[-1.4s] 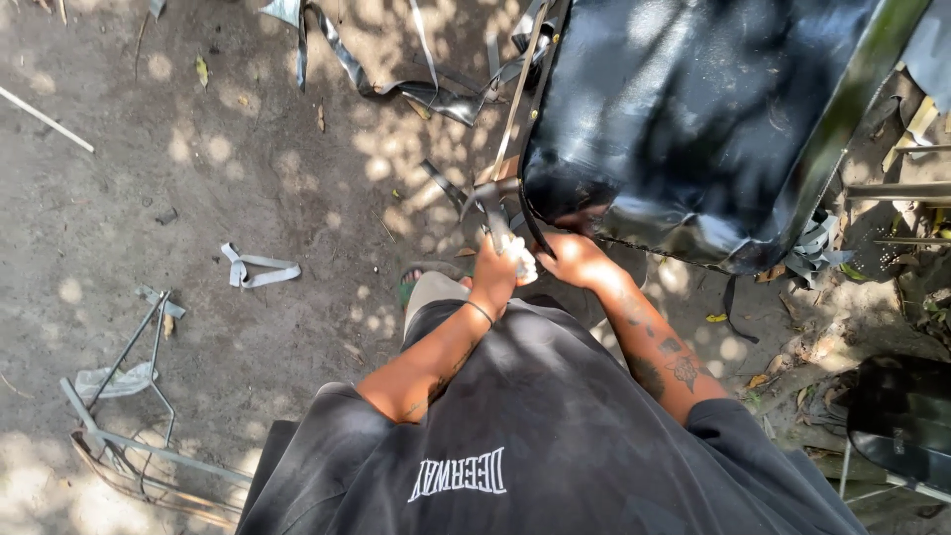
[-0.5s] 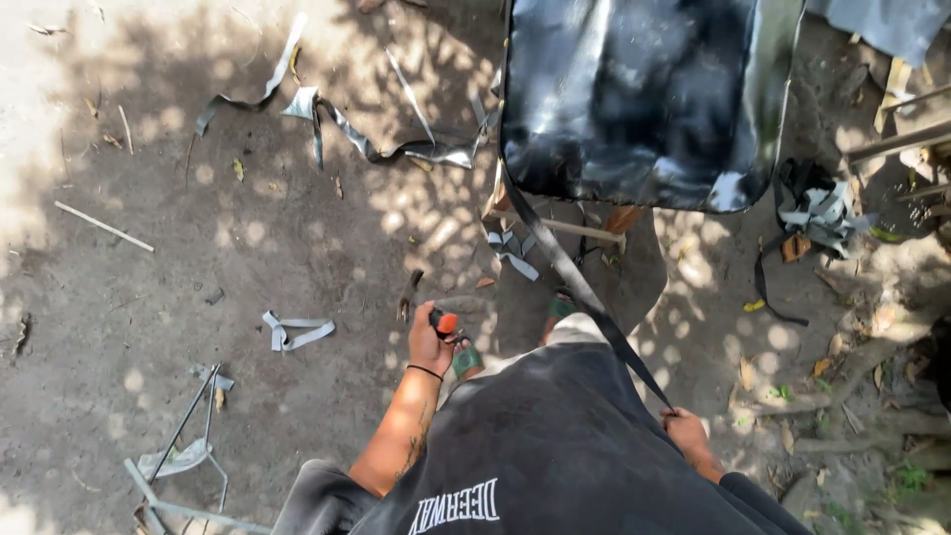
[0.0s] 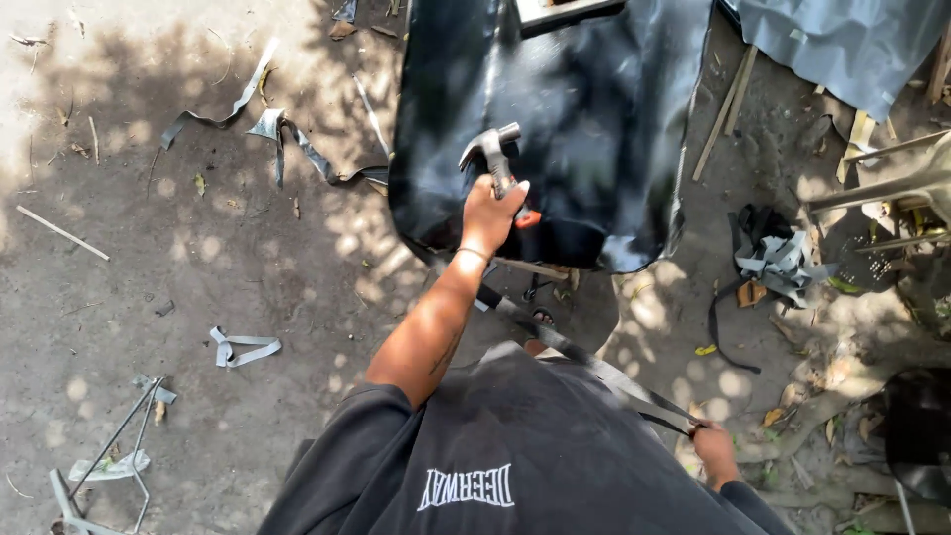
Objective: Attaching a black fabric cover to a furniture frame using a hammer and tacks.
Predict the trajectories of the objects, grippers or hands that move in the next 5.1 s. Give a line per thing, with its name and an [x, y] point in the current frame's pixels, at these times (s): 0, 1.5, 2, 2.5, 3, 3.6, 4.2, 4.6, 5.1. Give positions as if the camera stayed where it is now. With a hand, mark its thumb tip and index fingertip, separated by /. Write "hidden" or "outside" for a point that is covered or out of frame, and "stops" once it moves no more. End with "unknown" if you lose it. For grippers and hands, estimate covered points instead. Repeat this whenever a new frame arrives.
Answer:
claw hammer: [501, 171] [554, 136] stops
long black fabric strip: [572, 349] [489, 258] [422, 227] [443, 236] [444, 239] [441, 245] [452, 243] stops
left hand: [524, 186]/[510, 197] [396, 370]/[401, 363] [427, 361]/[429, 356] [415, 268]/[418, 265] [440, 212]/[441, 219] [434, 248]/[433, 238] [449, 241]/[448, 237] stops
right hand: [690, 428]/[686, 428] [410, 248]/[436, 234] [421, 232]/[422, 241] [439, 244]/[453, 259] [434, 256]/[453, 265] [445, 250]/[459, 266] stops

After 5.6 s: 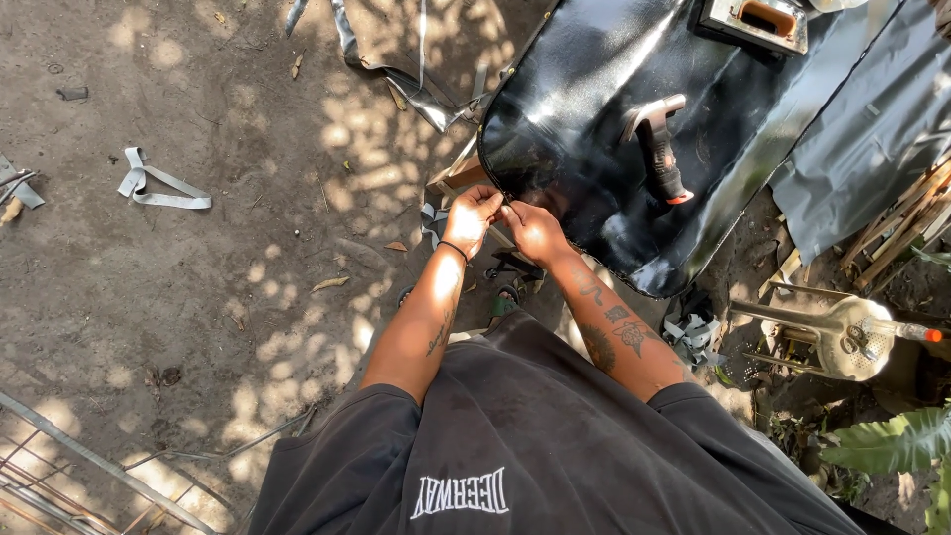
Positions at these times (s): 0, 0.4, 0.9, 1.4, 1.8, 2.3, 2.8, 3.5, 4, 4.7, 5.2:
claw hammer: [660, 147] [660, 147] [660, 147] [660, 147] [660, 147] [647, 169] [485, 256] [491, 278] [514, 245] [511, 258] [526, 243]
long black fabric strip: [505, 199] [508, 202] [514, 212] [528, 218] [538, 223] [549, 228] [559, 238] [573, 253] [573, 253] [567, 253] [568, 242]
left hand: [503, 193]/[502, 192] [503, 192]/[501, 192] [499, 193]/[497, 193] [500, 191]/[493, 181] [575, 174]/[573, 165] [655, 181]/[649, 175] [491, 245]/[495, 252] [486, 253]/[489, 261] [520, 226]/[520, 233] [503, 232]/[504, 238] [522, 226]/[522, 231]
right hand: [503, 207]/[508, 226] [507, 212]/[511, 230] [517, 224]/[524, 243] [550, 240]/[557, 257] [557, 246]/[569, 260] [561, 251]/[558, 242] [549, 241]/[562, 256] [561, 251]/[570, 265] [561, 248]/[573, 263] [558, 245]/[566, 258] [558, 246]/[568, 253]

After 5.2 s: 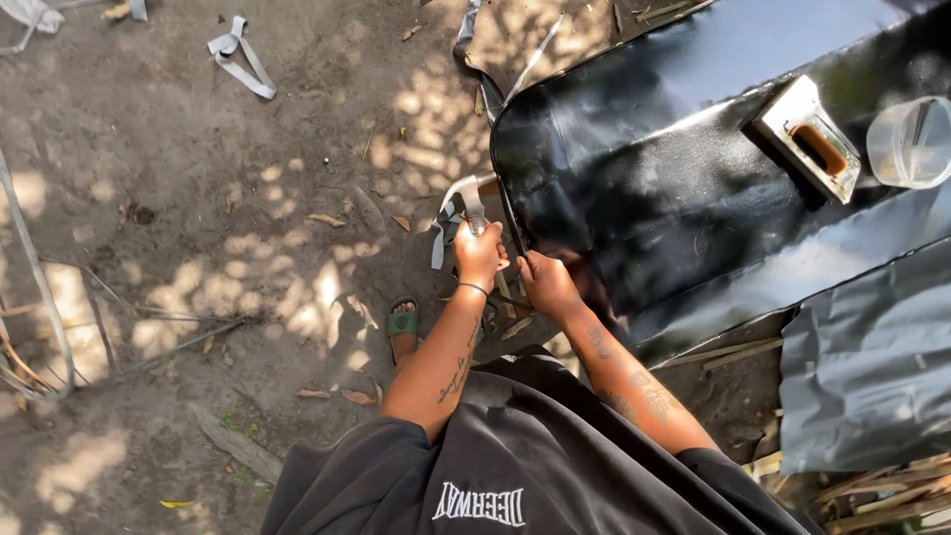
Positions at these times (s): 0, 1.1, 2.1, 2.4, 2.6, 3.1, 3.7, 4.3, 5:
claw hammer: [477, 217] [611, 217] [696, 229] stops
long black fabric strip: [517, 241] [665, 428] [806, 412] stops
small clear bag of brass tacks: hidden hidden [915, 173] [915, 173] [925, 169] [899, 233] [898, 253] [888, 245] outside
handful of brass tacks: hidden hidden hidden hidden hidden hidden hidden [847, 240] [765, 256]
left hand: [497, 224]/[495, 230] [608, 248]/[600, 206] [638, 276]/[631, 260] [735, 253]/[732, 240] [791, 254]/[791, 244] [866, 187]/[866, 217] [865, 207]/[864, 223] [877, 211]/[859, 224] [775, 260]/[789, 225]
right hand: [517, 259]/[525, 273] [703, 465]/[714, 451] [915, 158]/[921, 153] [904, 167]/[898, 145] [918, 158]/[926, 149] [919, 249]/[918, 243] [944, 250]/[941, 234] [877, 262]/[893, 231] outside

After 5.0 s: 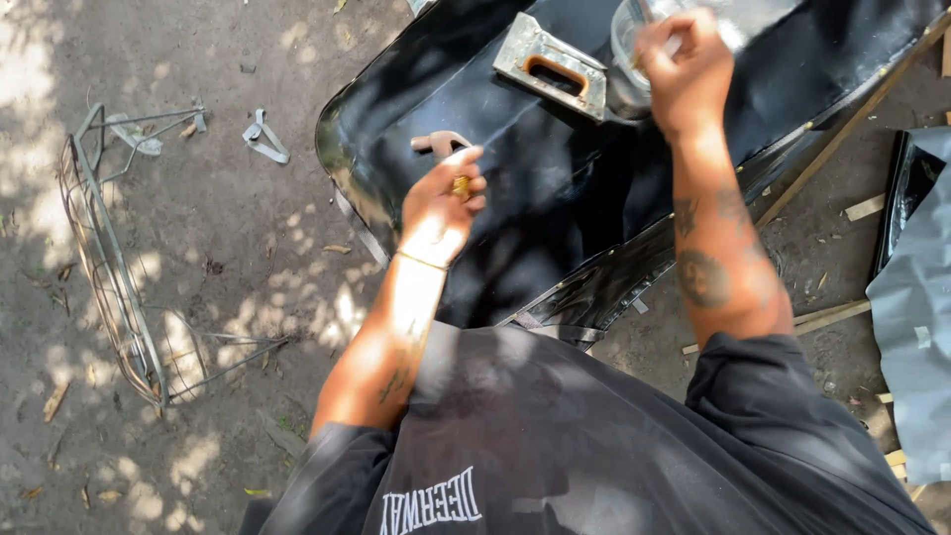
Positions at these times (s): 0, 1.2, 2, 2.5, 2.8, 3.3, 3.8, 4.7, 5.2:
long black fabric strip: [562, 331] [562, 331] [354, 212] [343, 201] [339, 204] [359, 212] [380, 228] [384, 235] [389, 256]
left hand: [475, 189]/[477, 153] [351, 351]/[361, 348] [278, 290]/[286, 293] [285, 279]/[298, 280] [271, 275]/[285, 288] [352, 211]/[357, 227] [351, 233]/[359, 221] [377, 226]/[378, 227] [384, 226]/[384, 233]
right hand: [643, 39]/[657, 37] [422, 313]/[419, 310] [344, 232]/[369, 228] [335, 213]/[343, 222] [329, 216]/[341, 227] [355, 225]/[357, 233] [373, 239]/[375, 247] [368, 242]/[370, 255] [358, 279]/[367, 294]

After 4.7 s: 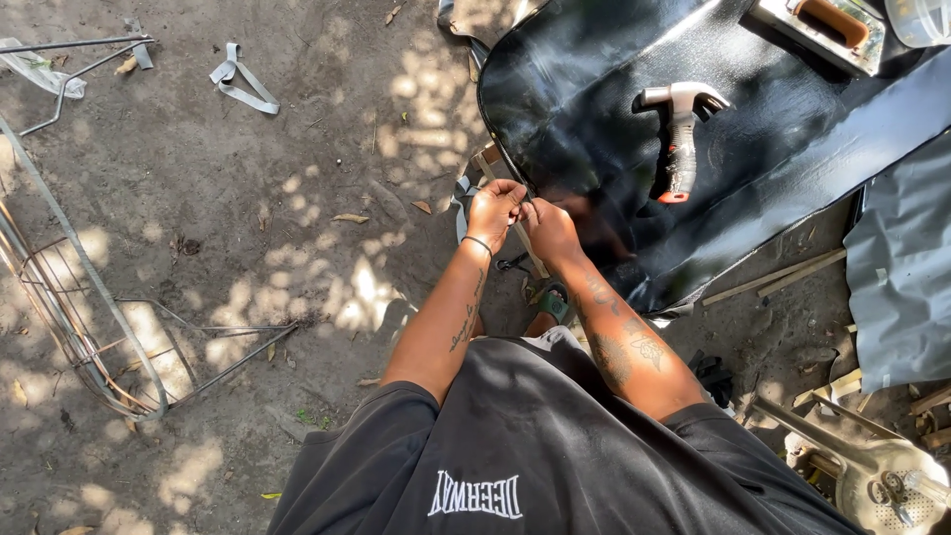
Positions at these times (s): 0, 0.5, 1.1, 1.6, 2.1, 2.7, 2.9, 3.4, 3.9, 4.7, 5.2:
claw hammer: [681, 140] [681, 140] [681, 140] [689, 133] [549, 227] [498, 245] [503, 235] [502, 222] [480, 238] [487, 238] [508, 222]
long black fabric strip: [528, 195] [540, 218] [546, 219] [545, 216] [558, 228] [558, 226] [558, 224] [556, 221] [557, 222] stops
left hand: [523, 184]/[519, 185] [529, 185]/[525, 193] [498, 179]/[508, 188] [714, 163]/[677, 173] [552, 238]/[561, 250] [522, 248]/[521, 255] [521, 240]/[525, 248] [523, 225]/[520, 237] [500, 237]/[504, 249] [518, 230]/[523, 236] [523, 233]/[526, 246]
right hand: [527, 203]/[523, 218] [541, 246]/[546, 263] [557, 251]/[563, 258] [587, 239]/[596, 249] [567, 262]/[572, 261] [617, 223]/[615, 230] [612, 222]/[615, 227] [591, 231]/[600, 229] [568, 249]/[580, 247] [562, 257]/[569, 259] [567, 255]/[572, 257]

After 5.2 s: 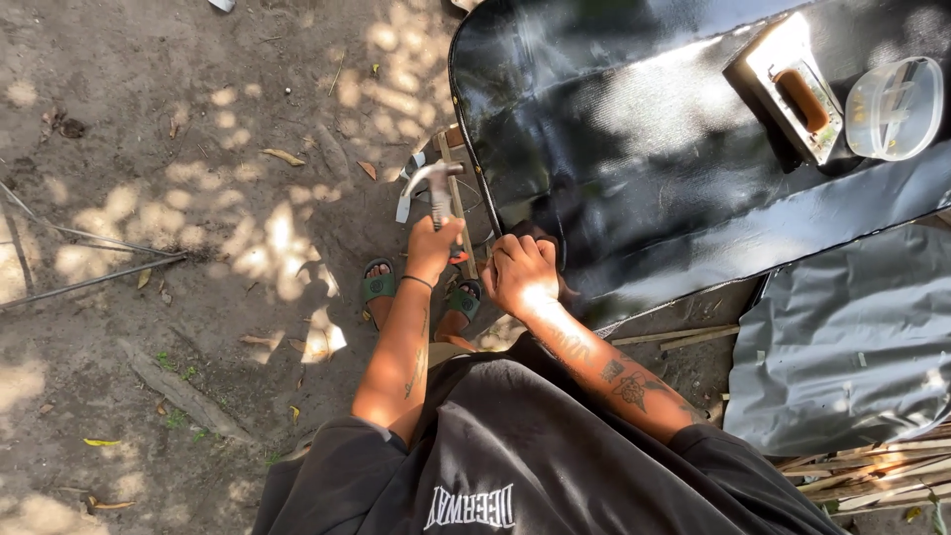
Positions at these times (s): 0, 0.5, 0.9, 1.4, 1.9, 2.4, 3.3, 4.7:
claw hammer: [441, 208] [423, 203] [618, 184] [648, 187] stops
long black fabric strip: [495, 223] [490, 221] [490, 199] [497, 226] [471, 286] [514, 319] [487, 204] [502, 240]
left hand: [454, 225]/[454, 240] [453, 211]/[453, 227] [633, 196]/[601, 211] [449, 158]/[455, 159] [424, 213]/[432, 213] [486, 238]/[468, 253] [452, 263]/[454, 274] [484, 226]/[482, 224]
right hand: [490, 259]/[496, 263] [493, 264]/[497, 267] [496, 251]/[507, 258] [492, 273]/[498, 276] [481, 341]/[474, 337] [540, 409]/[546, 384] [491, 219]/[472, 223] [503, 253]/[494, 261]

